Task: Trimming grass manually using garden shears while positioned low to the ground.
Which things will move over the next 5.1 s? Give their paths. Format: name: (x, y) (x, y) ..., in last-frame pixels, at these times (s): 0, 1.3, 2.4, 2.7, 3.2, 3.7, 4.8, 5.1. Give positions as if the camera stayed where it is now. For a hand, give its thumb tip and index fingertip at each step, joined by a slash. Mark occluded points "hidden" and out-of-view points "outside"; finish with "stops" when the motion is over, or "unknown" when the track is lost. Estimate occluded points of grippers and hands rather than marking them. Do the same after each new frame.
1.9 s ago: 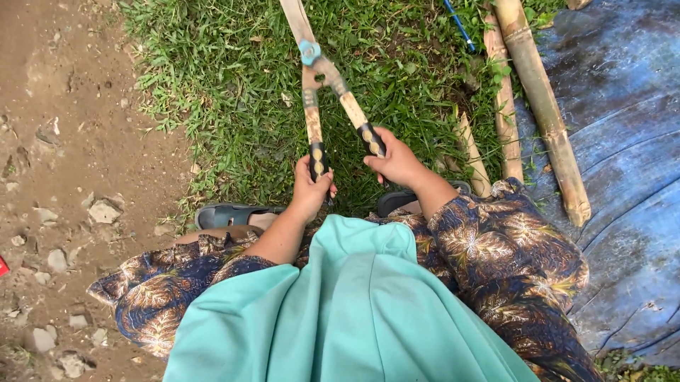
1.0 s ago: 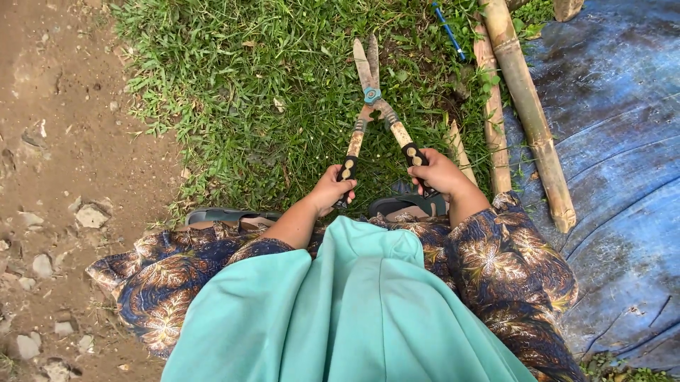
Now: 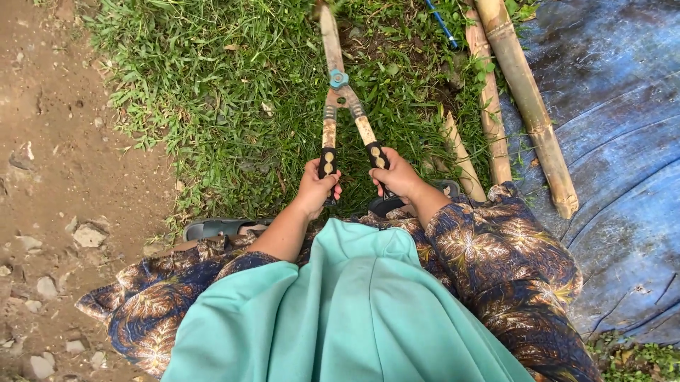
garden shears with blue pivot knob: (339, 89) (306, 95) (346, 139) (349, 139) (347, 135) (340, 128) (338, 123) (335, 125)
left hand: (336, 175)/(326, 163) (308, 188)/(301, 174) (350, 227)/(342, 214) (349, 219)/(342, 207) (345, 210)/(338, 200) (330, 203)/(324, 193) (321, 195)/(318, 186) (331, 199)/(326, 190)
right hand: (373, 172)/(375, 153) (373, 161)/(370, 139) (415, 206)/(412, 180) (420, 198)/(415, 178) (413, 192)/(408, 175) (403, 186)/(404, 169) (398, 182)/(397, 166) (368, 196)/(372, 180)

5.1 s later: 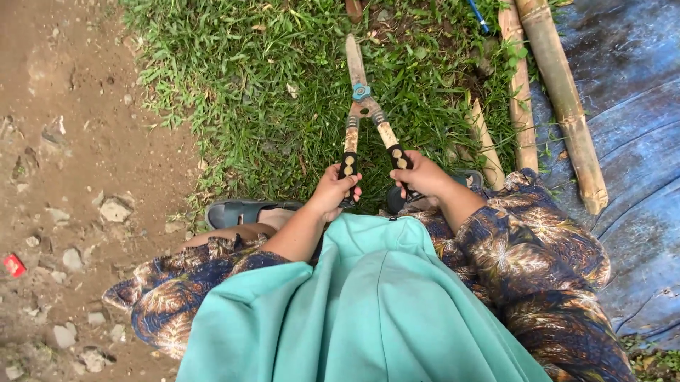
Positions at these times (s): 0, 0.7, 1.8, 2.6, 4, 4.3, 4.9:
garden shears with blue pivot knob: (362, 101) (368, 93) (366, 96) (365, 102) (366, 94) (363, 100) (339, 92)
left hand: (355, 177)/(350, 169) (346, 172)/(342, 162) (351, 173)/(347, 164) (357, 178)/(352, 170) (348, 170)/(346, 162) (359, 175)/(353, 166) (367, 190)/(357, 180)
right hand: (394, 175)/(398, 159) (432, 157)/(430, 143) (426, 158)/(425, 145) (393, 172)/(397, 157) (419, 156)/(418, 144) (402, 167)/(405, 152) (415, 161)/(414, 131)

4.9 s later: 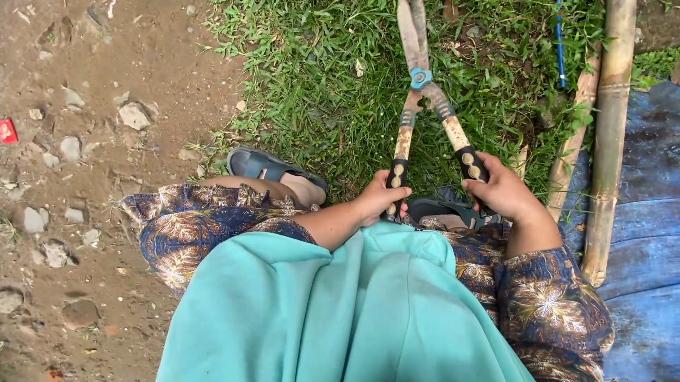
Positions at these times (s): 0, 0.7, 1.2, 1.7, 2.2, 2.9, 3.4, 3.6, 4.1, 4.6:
garden shears with blue pivot knob: (422, 88) (360, 135) (352, 126) (341, 120) (316, 115) (304, 114) (310, 120) (311, 114) (319, 120) (307, 111)
left hand: (408, 192)/(397, 179) (414, 223)/(407, 217) (405, 204)/(393, 200) (385, 191)/(370, 188) (330, 187)/(321, 180) (309, 180)/(306, 173) (328, 187)/(325, 181) (308, 193)/(305, 180) (312, 194)/(310, 182) (327, 177)/(321, 170)
right hand: (470, 182)/(478, 154) (452, 185)/(440, 155) (439, 174)/(428, 148) (418, 177)/(409, 152) (374, 179)/(372, 162) (334, 184)/(340, 170) (359, 191)/(359, 174) (394, 177)/(387, 159) (401, 180)/(390, 159) (359, 182)/(358, 158)

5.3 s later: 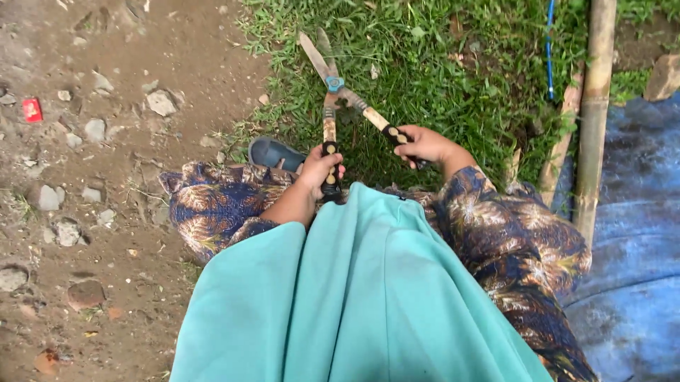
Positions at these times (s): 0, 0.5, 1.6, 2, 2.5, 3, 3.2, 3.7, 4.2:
garden shears with blue pivot knob: (336, 90) (327, 99) (332, 97) (342, 75) (352, 101) (350, 95) (348, 95) (345, 97) (340, 91)
left hand: (340, 156)/(332, 149) (340, 158)/(333, 152) (357, 152)/(344, 145) (364, 134)/(343, 126) (378, 139)/(376, 130) (358, 148)/(340, 149) (365, 154)/(352, 162) (368, 166)/(359, 165) (373, 147)/(361, 142)
right hand: (396, 154)/(392, 132) (369, 165)/(370, 146) (366, 176)/(377, 143) (368, 161)/(365, 146) (382, 167)/(388, 151) (385, 158)/(392, 149) (383, 159)/(389, 151) (390, 162)/(395, 149) (382, 167)/(386, 155)

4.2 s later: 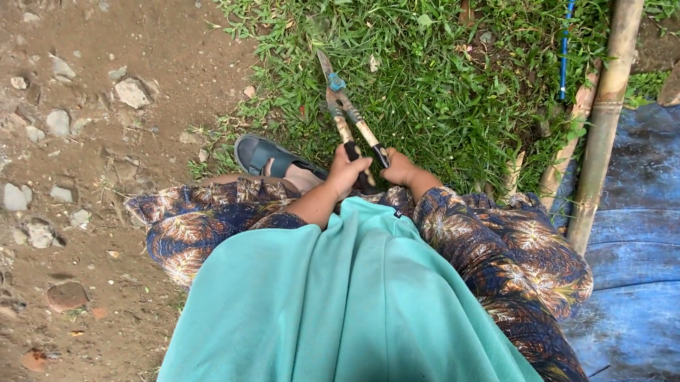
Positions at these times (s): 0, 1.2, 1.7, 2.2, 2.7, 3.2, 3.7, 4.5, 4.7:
garden shears with blue pivot knob: (337, 91) (353, 69) (374, 76) (344, 87) (345, 88) (337, 90) (345, 95) (364, 97) (367, 98)
left hand: (372, 159)/(359, 151) (377, 141)/(376, 141) (382, 144)/(375, 130) (356, 149)/(332, 143) (374, 163)/(354, 150) (376, 154)/(353, 141) (392, 154)/(365, 142) (385, 142)/(380, 127) (383, 138)/(374, 124)
right hand: (380, 174)/(384, 159) (369, 162)/(369, 156) (403, 149)/(414, 134) (386, 147)/(389, 155) (388, 163)/(397, 146) (384, 164)/(378, 157) (397, 167)/(400, 153) stops

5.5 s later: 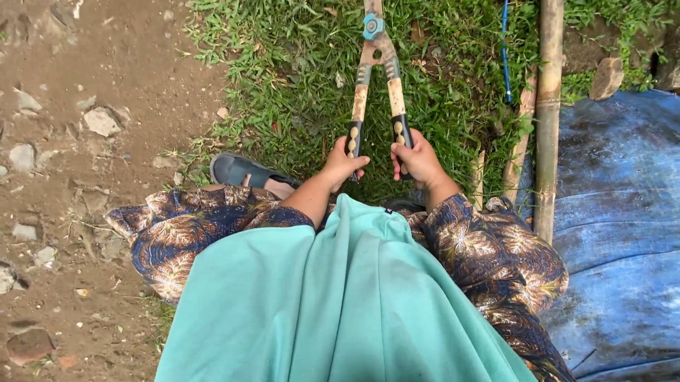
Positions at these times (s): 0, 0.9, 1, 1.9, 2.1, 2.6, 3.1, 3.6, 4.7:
garden shears with blue pivot knob: (375, 38) (355, 37) (367, 69) (378, 74) (377, 35) (348, 64) (389, 122) (397, 94) (385, 112)
left hand: (368, 158)/(352, 139) (340, 152)/(328, 135) (343, 163)/(338, 149) (357, 173)/(351, 160) (363, 153)/(351, 137) (335, 149)/(329, 134) (346, 190)/(345, 176) (353, 182)/(350, 159) (348, 186)/(344, 175)
right hand: (393, 145)/(394, 138) (404, 115)/(404, 109) (407, 126)/(407, 124) (423, 136)/(424, 131) (431, 121)/(434, 106) (390, 159)/(399, 143) (441, 199)/(449, 181) (449, 179)/(456, 157) (422, 183)/(428, 172)

